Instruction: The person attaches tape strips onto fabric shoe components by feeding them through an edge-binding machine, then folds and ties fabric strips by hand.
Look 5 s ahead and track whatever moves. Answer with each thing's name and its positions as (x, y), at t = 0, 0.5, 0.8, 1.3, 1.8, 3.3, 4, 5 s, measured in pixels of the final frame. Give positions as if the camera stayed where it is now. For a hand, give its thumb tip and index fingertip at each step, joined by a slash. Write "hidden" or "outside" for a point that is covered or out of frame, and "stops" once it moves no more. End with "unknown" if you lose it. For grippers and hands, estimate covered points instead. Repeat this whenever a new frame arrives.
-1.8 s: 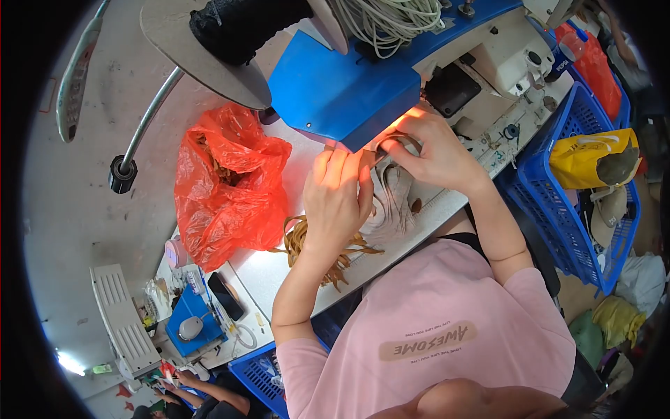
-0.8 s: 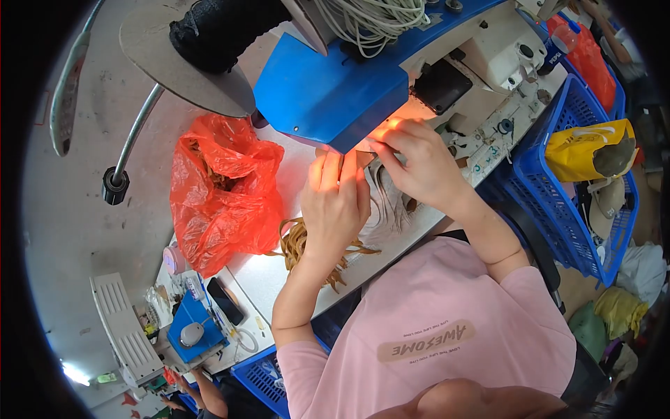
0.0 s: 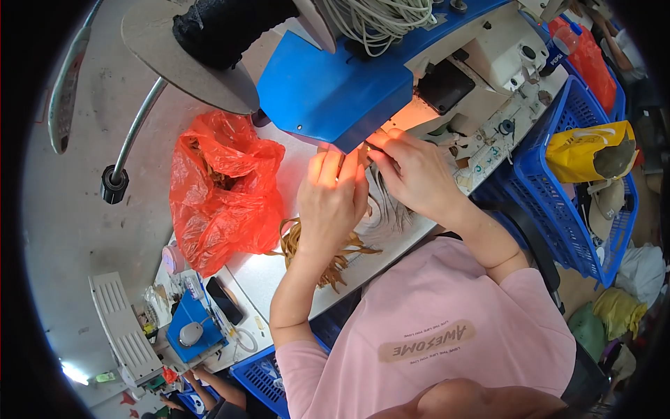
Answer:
tan fabric strip with grey backing: (363, 155) (364, 161) (364, 165) (364, 173) (359, 161) (364, 160) (369, 167) (357, 167)
left hand: (357, 171)/(353, 150) (329, 133)/(330, 129) (315, 122)/(321, 118) (361, 190)/(360, 184) (357, 184)/(358, 158) (360, 175)/(354, 148) (369, 178)/(356, 153) (346, 181)/(351, 153)
right hand: (377, 154)/(374, 146) (371, 165)/(364, 149) (373, 165)/(364, 148) (368, 173)/(363, 171) (375, 162)/(367, 151) (373, 149)/(371, 140) (377, 146)/(371, 138) (366, 160)/(365, 152)

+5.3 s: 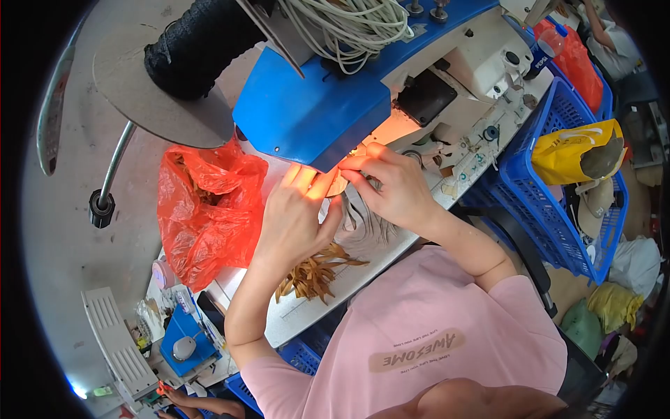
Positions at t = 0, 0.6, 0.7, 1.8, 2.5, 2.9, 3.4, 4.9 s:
right hand: (347, 174)/(345, 168) (349, 176)/(347, 169) (350, 176)/(347, 168) (357, 168)/(349, 156) (352, 175)/(348, 162) (355, 182)/(347, 165) (350, 185)/(347, 168) (366, 234)/(361, 215)

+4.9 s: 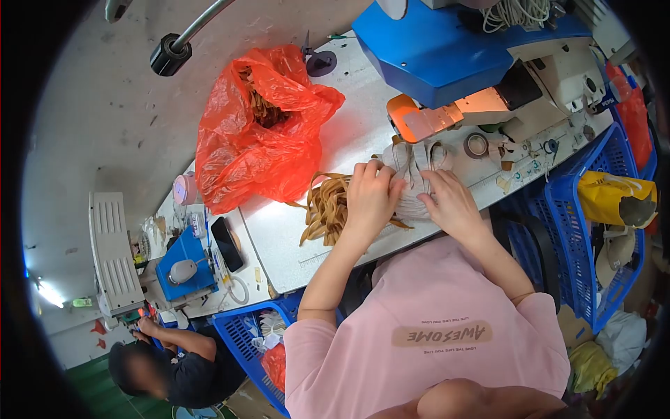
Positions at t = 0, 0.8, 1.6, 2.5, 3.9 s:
tan fabric strip with grey backing: (396, 159) (281, 122) (441, 132) (440, 126) (442, 120)
left hand: (397, 178)/(391, 170) (284, 129)/(281, 133) (425, 158)/(434, 131) (424, 145)/(433, 114) (427, 139)/(430, 114)
right hand: (423, 196)/(424, 175) (428, 198)/(428, 180) (453, 143)/(442, 124) (451, 128)/(444, 112) (464, 120)/(464, 116)

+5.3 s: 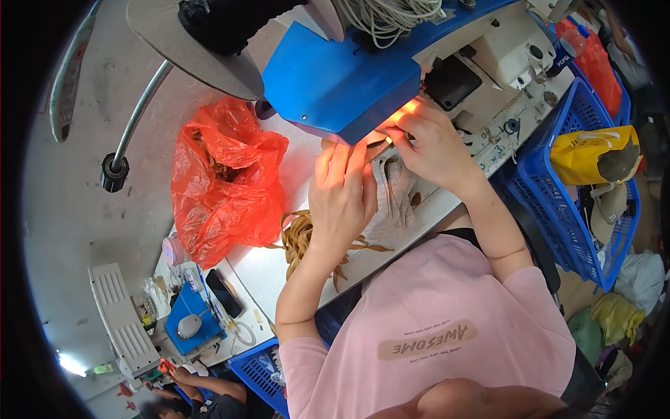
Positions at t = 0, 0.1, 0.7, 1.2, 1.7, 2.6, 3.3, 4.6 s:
left hand: (365, 166)/(361, 142) (365, 166)/(361, 142) (368, 165)/(362, 142) (366, 164)/(364, 142) (358, 162)/(358, 145) (314, 127)/(316, 118) (366, 176)/(364, 159) (363, 172)/(360, 144)
right hand: (394, 127)/(385, 124) (392, 126)/(385, 124) (384, 136)/(382, 132) (385, 146)/(381, 137) (382, 154)/(376, 145) (377, 161)/(370, 147) (380, 146)/(376, 142) (383, 147)/(374, 139)

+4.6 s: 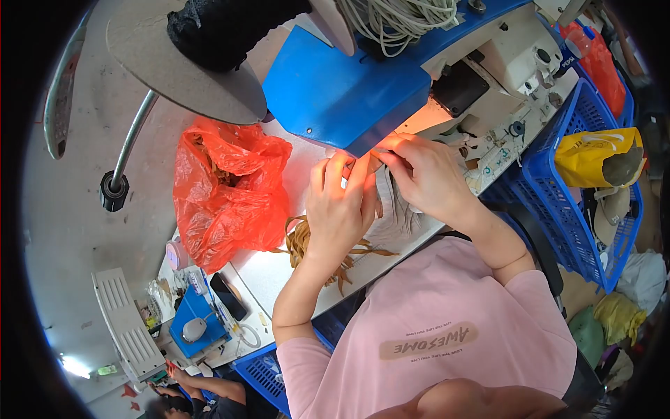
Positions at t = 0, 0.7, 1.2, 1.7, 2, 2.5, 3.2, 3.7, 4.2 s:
tan fabric strip with grey backing: (375, 163) (375, 163) (374, 164) (374, 165) (370, 166) (365, 165) (367, 167) (363, 171) (372, 165)
left hand: (369, 181)/(366, 153) (372, 177)/(364, 152) (373, 177)/(363, 151) (364, 181)/(366, 151) (350, 181)/(360, 152) (349, 185)/(358, 154) (364, 184)/(363, 150) (363, 182)/(361, 153) (376, 183)/(365, 152)

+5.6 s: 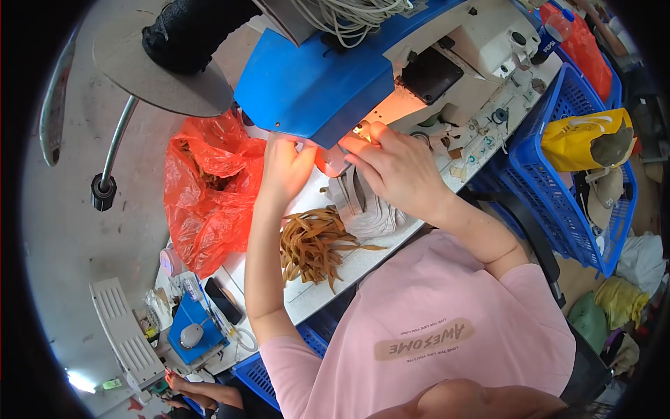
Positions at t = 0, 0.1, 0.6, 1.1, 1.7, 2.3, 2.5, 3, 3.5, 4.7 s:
tan fabric strip with grey backing: hidden hidden (310, 151) (333, 191) (334, 216) (339, 219) (338, 220) (340, 223) (348, 220) (344, 211)
left hand: (311, 136)/(314, 128) (312, 132)/(319, 126) (296, 154)/(292, 152) (339, 196)/(333, 189) (347, 220)/(348, 217) (351, 224)/(350, 220) (353, 225)/(352, 218) (350, 220)/(358, 220) (354, 218)/(363, 221) (354, 211)/(355, 203)
right hand: (354, 161)/(350, 145) (354, 161)/(349, 145) (352, 159)/(348, 151) (343, 184)/(346, 183) (360, 218)/(349, 209) (361, 219)/(356, 210) (358, 225)/(350, 211) (360, 223)/(356, 220) (364, 223)/(360, 219) (364, 204)/(356, 197)

